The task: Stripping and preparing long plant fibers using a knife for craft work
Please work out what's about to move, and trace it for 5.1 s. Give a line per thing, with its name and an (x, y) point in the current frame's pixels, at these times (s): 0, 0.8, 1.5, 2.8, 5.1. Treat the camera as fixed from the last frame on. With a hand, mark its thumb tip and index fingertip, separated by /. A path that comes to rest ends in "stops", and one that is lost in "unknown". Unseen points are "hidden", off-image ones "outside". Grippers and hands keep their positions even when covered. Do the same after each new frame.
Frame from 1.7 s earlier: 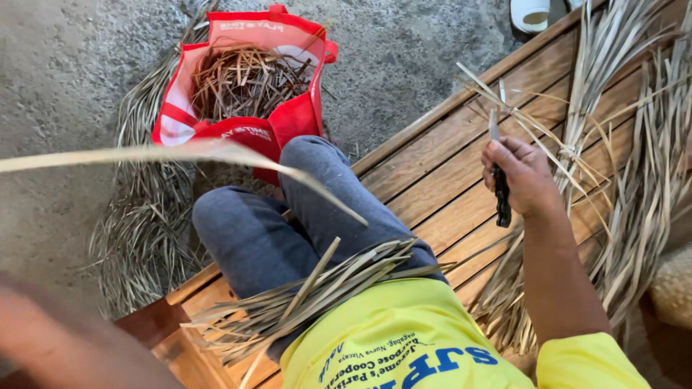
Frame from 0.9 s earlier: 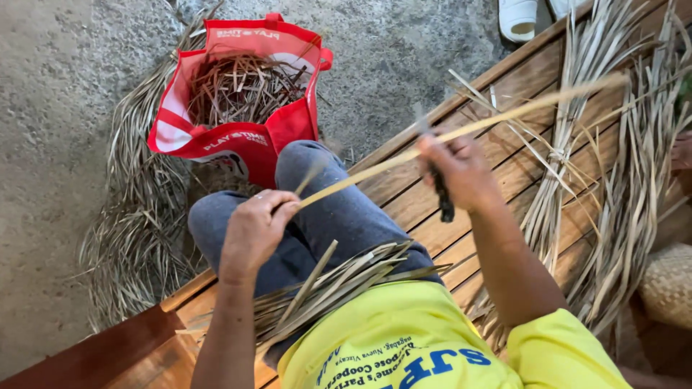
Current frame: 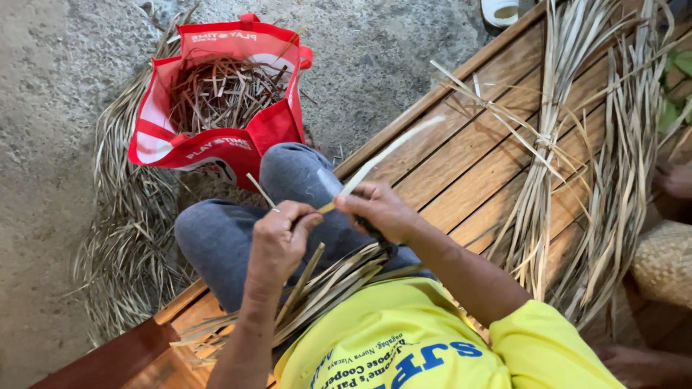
black-handled folding knife: (359, 219) (424, 174) (330, 225) (362, 185) (418, 217)
long dried leaf strip: (328, 207) (269, 198) (256, 194) (250, 221) (207, 223)
left hand: (320, 215)/(317, 216) (209, 221)/(207, 226) (240, 198)/(243, 209) (222, 236)/(220, 238) (204, 217)/(165, 194)
right hand: (338, 201)/(344, 206) (414, 146)/(413, 158) (297, 221)/(306, 221) (341, 162)/(348, 176) (623, 204)/(616, 213)

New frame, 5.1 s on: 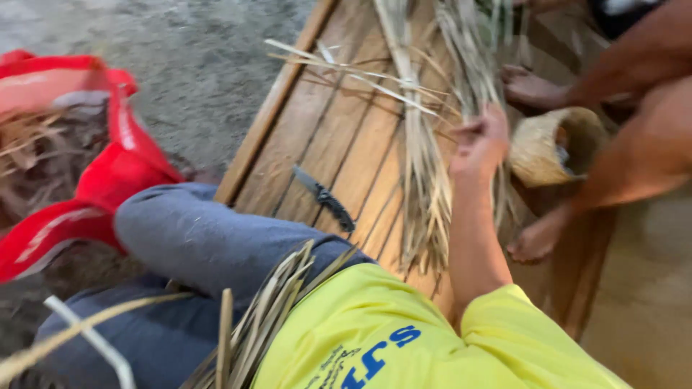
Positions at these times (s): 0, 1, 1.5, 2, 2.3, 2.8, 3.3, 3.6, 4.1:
long dried leaf strip: (70, 330) (101, 324) (46, 303) (36, 262) (32, 217) outside (17, 295) outside (92, 257)
left hand: (59, 325)/outside (110, 333)/(100, 318) (54, 317)/(54, 318) (34, 335)/(24, 339) outside (11, 367)/(18, 342) (81, 297)/(96, 273) (91, 292)/(101, 271) (157, 299)/(137, 268)
right hand: (478, 120)/(475, 129) (73, 325)/(100, 310) (21, 276)/(21, 289) outside (105, 18)/(114, 26) (97, 169)/(80, 171) (91, 298)/(78, 299) (82, 311)/(75, 314) (127, 215)/(116, 218)

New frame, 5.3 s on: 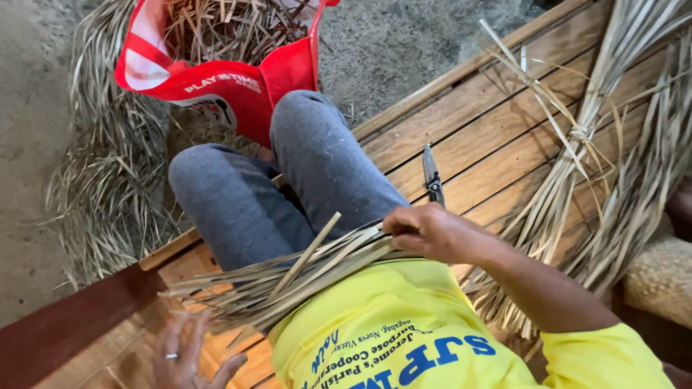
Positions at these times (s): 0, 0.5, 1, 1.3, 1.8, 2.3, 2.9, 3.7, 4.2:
black-handled folding knife: (434, 186) (434, 186) (434, 186) (434, 186) (434, 186) (434, 186) (436, 188) (377, 211) (346, 232)
long dried leaf strip: hidden hidden (536, 96) (534, 107) (599, 173) (310, 159) (269, 79) (318, 147) (317, 203)
left hand: (239, 349)/(214, 312) (340, 241)/(338, 224) (397, 265)/(382, 210) (390, 259)/(381, 208) (343, 220)/(345, 188) (248, 162)/(265, 166) (156, 160)/(173, 164) (266, 200)/(271, 203) (301, 219)/(303, 222)
right hand: (390, 240)/(390, 237) (401, 246)/(400, 245) (547, 124)/(545, 130) (533, 120)/(531, 127) (594, 230)/(588, 230) (468, 144)/(439, 138) (424, 192)/(443, 185) (357, 203)/(357, 203) (312, 205)/(315, 217)

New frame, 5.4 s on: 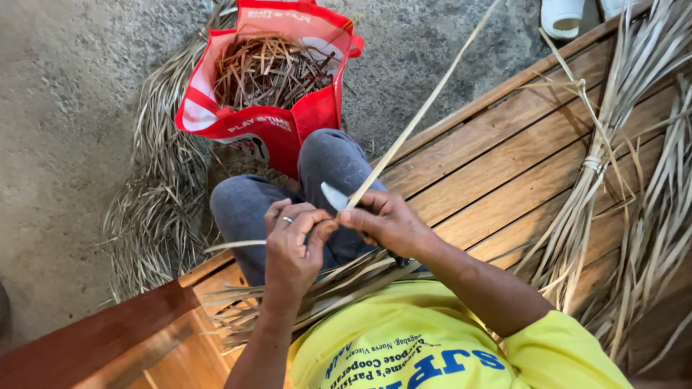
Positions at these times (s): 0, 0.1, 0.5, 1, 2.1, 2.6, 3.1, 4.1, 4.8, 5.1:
black-handled folding knife: (365, 224) (375, 216) (400, 200) (459, 178) (365, 223) (414, 187) (437, 185) (364, 230) (378, 207) (387, 203)
long dried leaf strip: (362, 189) (340, 213) (319, 207) (251, 166) (317, 222) (302, 201) (161, 238) (332, 207) (310, 215) (291, 217)
left hand: (334, 222)/(329, 221) (324, 223)/(318, 222) (264, 231)/(259, 232) (177, 233)/(177, 234) (299, 234)/(299, 234) (224, 232)/(221, 233) (78, 226)/(72, 229) (318, 220)/(312, 211) (285, 232)/(287, 232) (254, 235)/(251, 235)
right hand: (344, 212)/(354, 219) (354, 203)/(363, 212) (381, 174)/(383, 187) (437, 137)/(432, 147) (342, 205)/(351, 212) (397, 156)/(396, 170) (416, 165)/(411, 172) (341, 221)/(341, 225) (356, 184)/(361, 193) (366, 178)/(370, 187)

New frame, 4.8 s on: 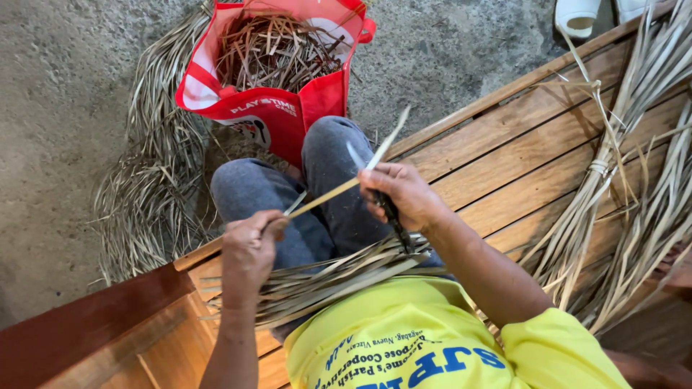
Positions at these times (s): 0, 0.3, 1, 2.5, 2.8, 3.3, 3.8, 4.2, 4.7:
black-handled folding knife: (382, 200) (392, 196) (381, 225) (361, 220) (372, 218) (431, 185) (582, 132) (358, 257) (314, 192)
long dried leaf strip: (314, 204) (294, 205) (334, 227) (318, 218) (323, 214) (297, 200) (86, 138) (163, 146) (277, 190)
left hand: (287, 221)/(289, 221) (254, 222)/(251, 222) (342, 229)/(339, 227) (333, 214)/(328, 210) (325, 214)/(324, 215) (272, 210)/(270, 214) (74, 171)/(92, 180) (83, 184)/(73, 171) (277, 191)/(279, 192)
right hand: (362, 175)/(367, 185) (372, 169)/(376, 178) (357, 211)/(365, 216) (335, 207)/(342, 217) (351, 198)/(359, 207) (416, 151)/(414, 167) (615, 96)/(581, 111) (338, 254)/(341, 263) (295, 192)/(297, 187)

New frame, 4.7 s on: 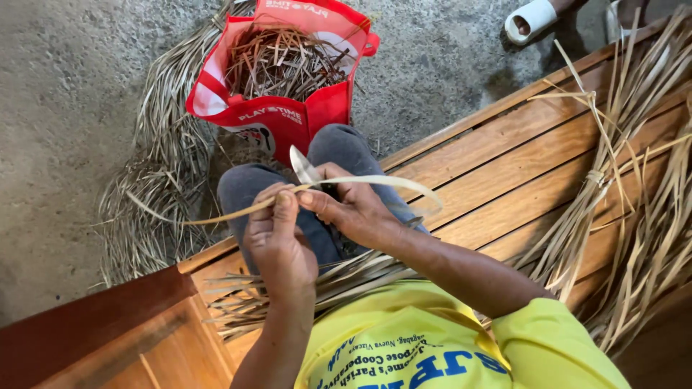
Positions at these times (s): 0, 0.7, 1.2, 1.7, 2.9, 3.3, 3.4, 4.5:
black-handled folding knife: (322, 194) (369, 173) (441, 152) (510, 162) (448, 206) (437, 191) stops
long dried leaf strip: (287, 192) (270, 184) (287, 186) (274, 216) (273, 169) (321, 181) (322, 179) (333, 193)
left hand: (287, 193)/(288, 194) (269, 185)/(269, 188) (210, 212)/(210, 222) (122, 231)/(105, 227) (288, 171)/(289, 160) (343, 187)/(347, 180) (348, 189)/(351, 182) (341, 201)/(364, 199)
right hand: (304, 195)/(305, 190) (346, 152)/(351, 164) (433, 123)/(431, 140) (491, 136)/(496, 135) (442, 188)/(441, 178) (401, 197)/(391, 176) (380, 208)/(371, 192) (346, 207)/(346, 212)

